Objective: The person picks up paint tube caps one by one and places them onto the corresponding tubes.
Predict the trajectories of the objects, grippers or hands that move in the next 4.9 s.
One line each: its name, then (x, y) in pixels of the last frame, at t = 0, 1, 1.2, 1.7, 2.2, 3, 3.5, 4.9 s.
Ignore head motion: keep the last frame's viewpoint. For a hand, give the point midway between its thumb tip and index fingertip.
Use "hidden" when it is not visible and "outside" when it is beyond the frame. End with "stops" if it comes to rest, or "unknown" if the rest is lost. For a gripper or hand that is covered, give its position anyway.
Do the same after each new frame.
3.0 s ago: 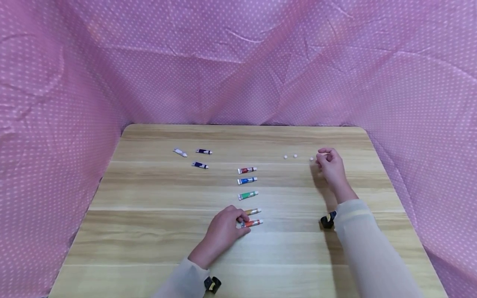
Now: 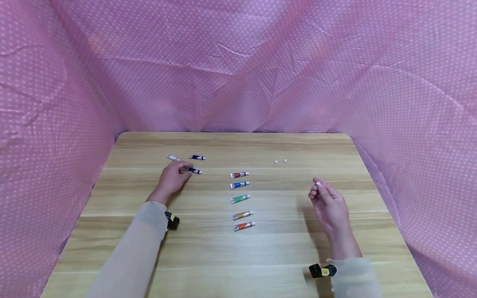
dark blue paint tube: (194, 171) (195, 172) (197, 174) (204, 183) (221, 190) (238, 207) (240, 210) (245, 211)
small white cap: (318, 184) (315, 193) (311, 192) (302, 191) (283, 189) (254, 206) (254, 208) (258, 209)
left hand: (189, 169) (192, 173) (194, 174) (202, 185) (219, 191) (235, 210) (238, 212) (242, 212)
right hand: (313, 182) (312, 193) (309, 192) (299, 192) (280, 190) (252, 205) (252, 207) (256, 209)

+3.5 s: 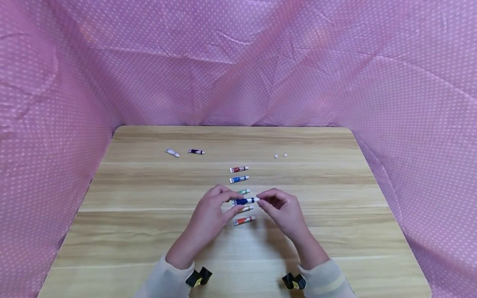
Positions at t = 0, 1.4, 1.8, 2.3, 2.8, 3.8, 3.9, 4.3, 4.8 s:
dark blue paint tube: (243, 201) (249, 202) (250, 204) (248, 205) (244, 215) (247, 227) stops
small white cap: (257, 199) (261, 200) (262, 202) (260, 204) (256, 212) (258, 226) stops
left hand: (240, 203) (245, 204) (247, 206) (245, 206) (242, 217) (244, 230) (244, 230) (244, 229) (237, 221)
right hand: (255, 198) (258, 200) (258, 201) (256, 204) (254, 208) (289, 151) (288, 152) (285, 153) (281, 153)

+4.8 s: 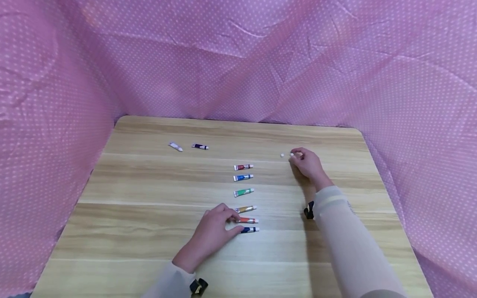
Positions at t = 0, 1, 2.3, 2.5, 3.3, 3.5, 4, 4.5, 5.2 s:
white paint tube: (176, 147) (176, 147) (176, 147) (176, 148) (178, 150) (178, 151) (185, 161) (204, 175) (236, 196)
small white cap: (292, 155) (294, 156) (317, 174) (319, 187) (323, 199) (323, 198) (317, 199) (300, 197) (266, 196)
left hand: (238, 224) (178, 180) (168, 146) (169, 144) (174, 151) (175, 153) (184, 161) (203, 176) (233, 196)
right hand: (288, 155) (289, 157) (310, 172) (311, 183) (315, 197) (315, 197) (310, 199) (294, 195) (262, 194)

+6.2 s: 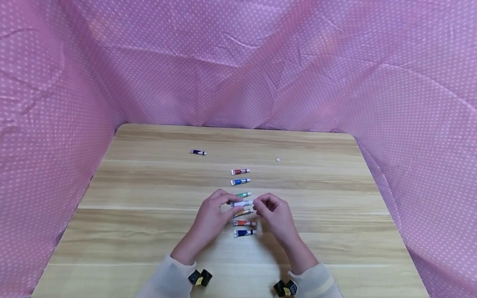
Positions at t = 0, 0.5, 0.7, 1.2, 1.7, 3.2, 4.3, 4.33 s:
white paint tube: (241, 204) (244, 208) (244, 208) (241, 208) (245, 212) (248, 238) stops
small white cap: (254, 202) (256, 207) (257, 207) (254, 208) (257, 210) (258, 238) stops
left hand: (240, 204) (242, 207) (242, 208) (240, 209) (243, 213) (247, 241) stops
right hand: (250, 202) (253, 207) (255, 205) (252, 208) (253, 211) (276, 177) (278, 155) (278, 155)

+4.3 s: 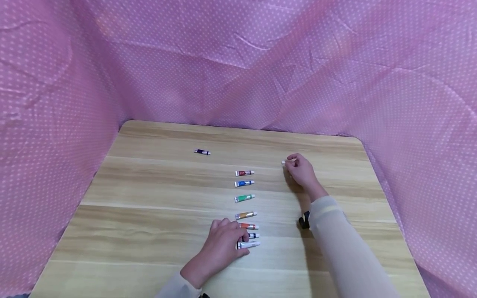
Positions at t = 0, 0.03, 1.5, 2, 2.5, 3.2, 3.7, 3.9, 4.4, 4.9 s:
small white cap: (283, 162) (283, 162) (284, 163) (288, 163) (293, 160) stops
left hand: (245, 248) (245, 248) (214, 213) (200, 197) (197, 175) (197, 152) (200, 151) (201, 152) (199, 155) (197, 156)

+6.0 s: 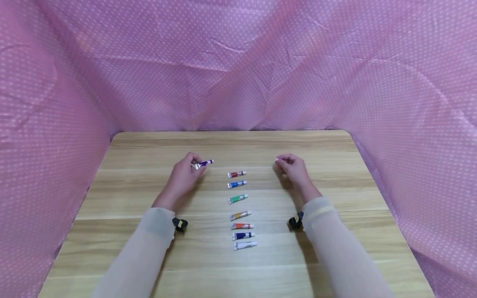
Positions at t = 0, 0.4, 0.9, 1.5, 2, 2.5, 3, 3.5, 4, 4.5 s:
purple paint tube: (203, 164) (208, 171) (217, 178) (222, 187) (230, 196) (231, 197) (228, 194) (228, 195) (232, 201) (233, 204)
small white cap: (277, 159) (269, 165) (258, 174) (244, 185) (243, 193) (243, 195) (241, 192) (242, 193) (246, 199) (246, 201)
left hand: (201, 165) (204, 173) (214, 180) (219, 188) (226, 196) (227, 198) (226, 195) (226, 196) (230, 201) (232, 205)
right hand: (273, 159) (265, 165) (254, 173) (241, 184) (241, 192) (240, 194) (238, 193) (241, 193) (242, 199) (243, 202)

